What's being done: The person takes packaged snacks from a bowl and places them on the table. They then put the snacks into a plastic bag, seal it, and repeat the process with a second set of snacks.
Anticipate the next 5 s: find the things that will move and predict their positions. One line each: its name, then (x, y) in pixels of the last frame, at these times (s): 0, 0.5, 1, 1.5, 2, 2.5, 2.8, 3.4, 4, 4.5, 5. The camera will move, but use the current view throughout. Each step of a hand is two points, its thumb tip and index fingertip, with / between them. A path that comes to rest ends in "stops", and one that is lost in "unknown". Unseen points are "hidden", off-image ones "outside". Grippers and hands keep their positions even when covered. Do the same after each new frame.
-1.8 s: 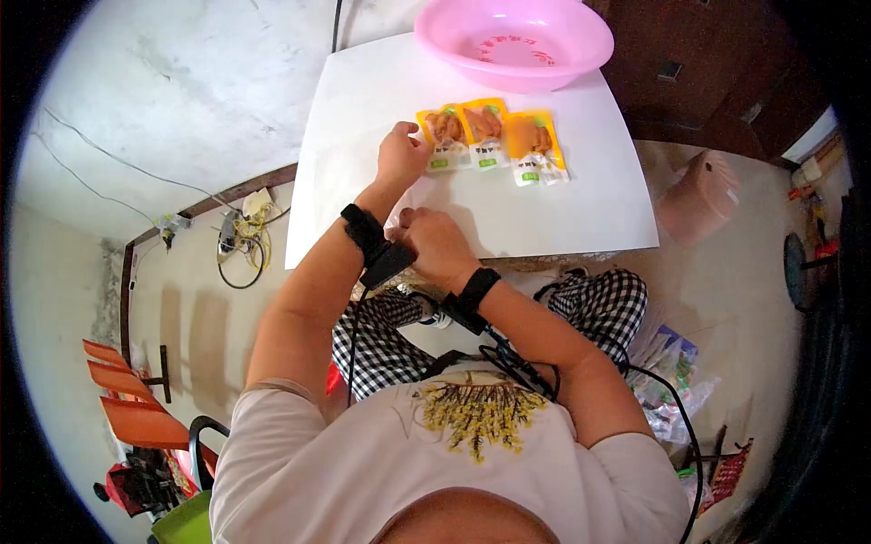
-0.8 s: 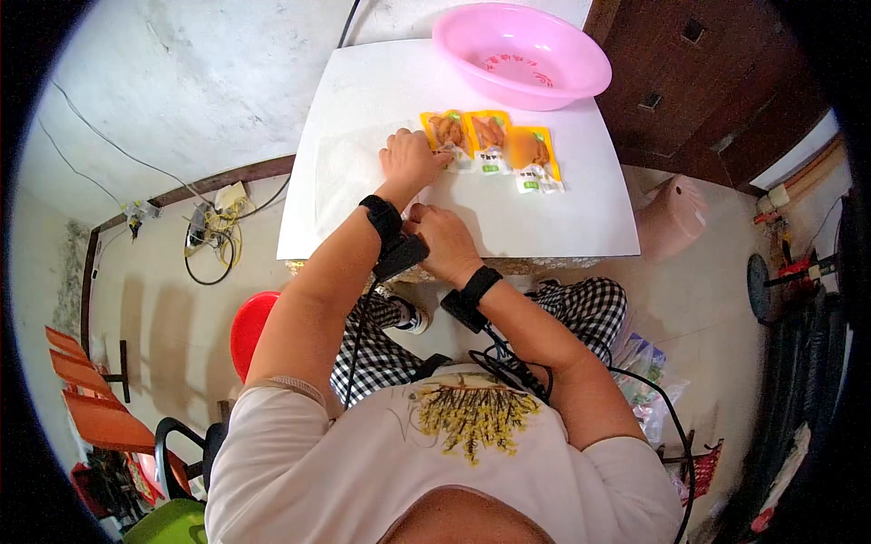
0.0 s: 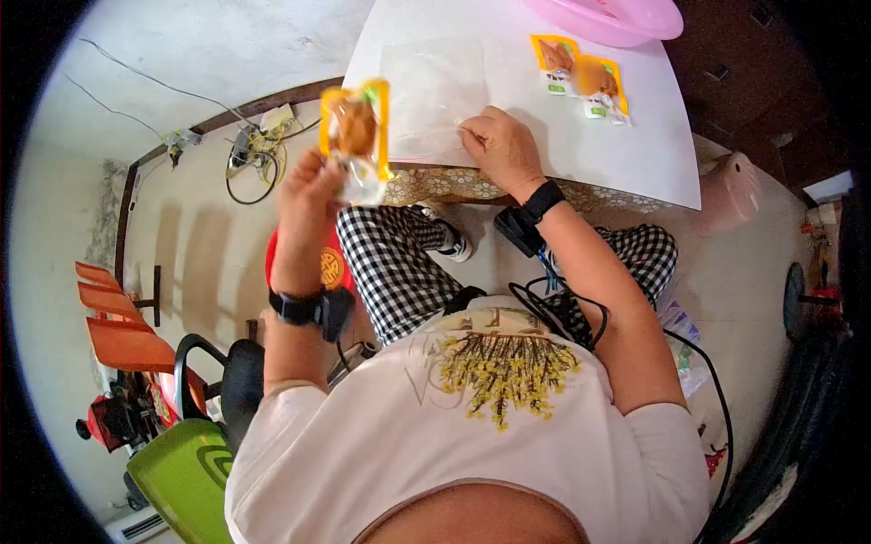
yellow snack packet: (355, 140) (416, 180) (409, 122) (414, 116) (438, 77) (439, 57) (433, 61) (451, 49) stops
yellow snack packet: (557, 65) (557, 65) (557, 65) (557, 65) (557, 65) (557, 65) (557, 65) (557, 65) (561, 65) (393, 54) (400, 156)
clear plastic zip bag: (431, 99) (434, 97) (427, 96) (445, 90) (457, 83) (458, 79) (458, 82) (455, 93) (446, 81) (455, 86) (452, 89)
left hand: (342, 159)/(349, 143) (393, 186)/(400, 183) (399, 166)/(358, 139) (407, 155)/(408, 122) (422, 105)/(428, 99) (422, 83)/(423, 78) (424, 90)/(422, 94) (495, 79)/(510, 56) (553, 74)/(546, 75) (355, 78)/(369, 73) (368, 167)/(380, 154)

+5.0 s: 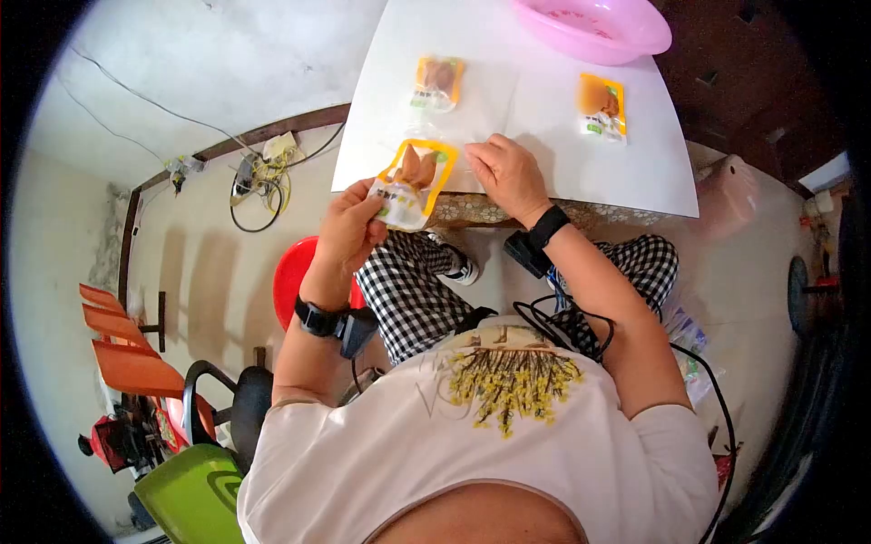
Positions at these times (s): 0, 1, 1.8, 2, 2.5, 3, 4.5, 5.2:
yellow snack packet: (412, 184) (486, 100) (511, 93) (525, 105) stops
yellow snack packet: (602, 107) (602, 107) (602, 107) (602, 107) (612, 107) (517, 104) (490, 99) (490, 99)
clear plastic zip bag: (456, 116) (464, 113) (493, 99) (497, 108) (486, 109) (471, 127) (477, 123) (470, 129)
left hand: (381, 195)/(392, 182) (435, 149)/(439, 112) (464, 120)/(468, 119) (493, 108)/(498, 99) (610, 130)/(598, 78) (483, 108)/(483, 90) (470, 155)/(479, 142) (416, 173)/(421, 160)
right hand: (474, 158)/(473, 152) (477, 165)/(479, 162) (486, 161)/(488, 159) (483, 168)/(482, 166) (468, 184)/(470, 158) (476, 163)/(480, 159) (509, 178)/(511, 169) (513, 184)/(510, 174)

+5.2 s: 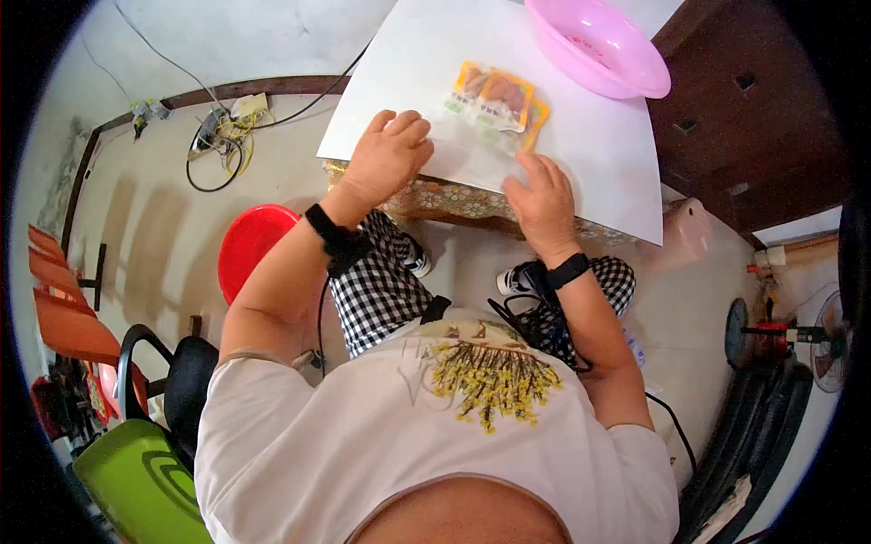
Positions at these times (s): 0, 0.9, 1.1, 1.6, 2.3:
clear plastic zip bag: (483, 125) (527, 90) (524, 95) (529, 111) (527, 116)
left hand: (419, 156)/(427, 144) (461, 40)/(453, 36) (466, 28)/(460, 21) (486, 35)/(474, 45) (497, 42)/(496, 44)
right hand: (511, 186)/(511, 176) (609, 79)/(612, 79) (615, 79)/(619, 81) (609, 90)/(610, 58) (554, 64)/(556, 66)

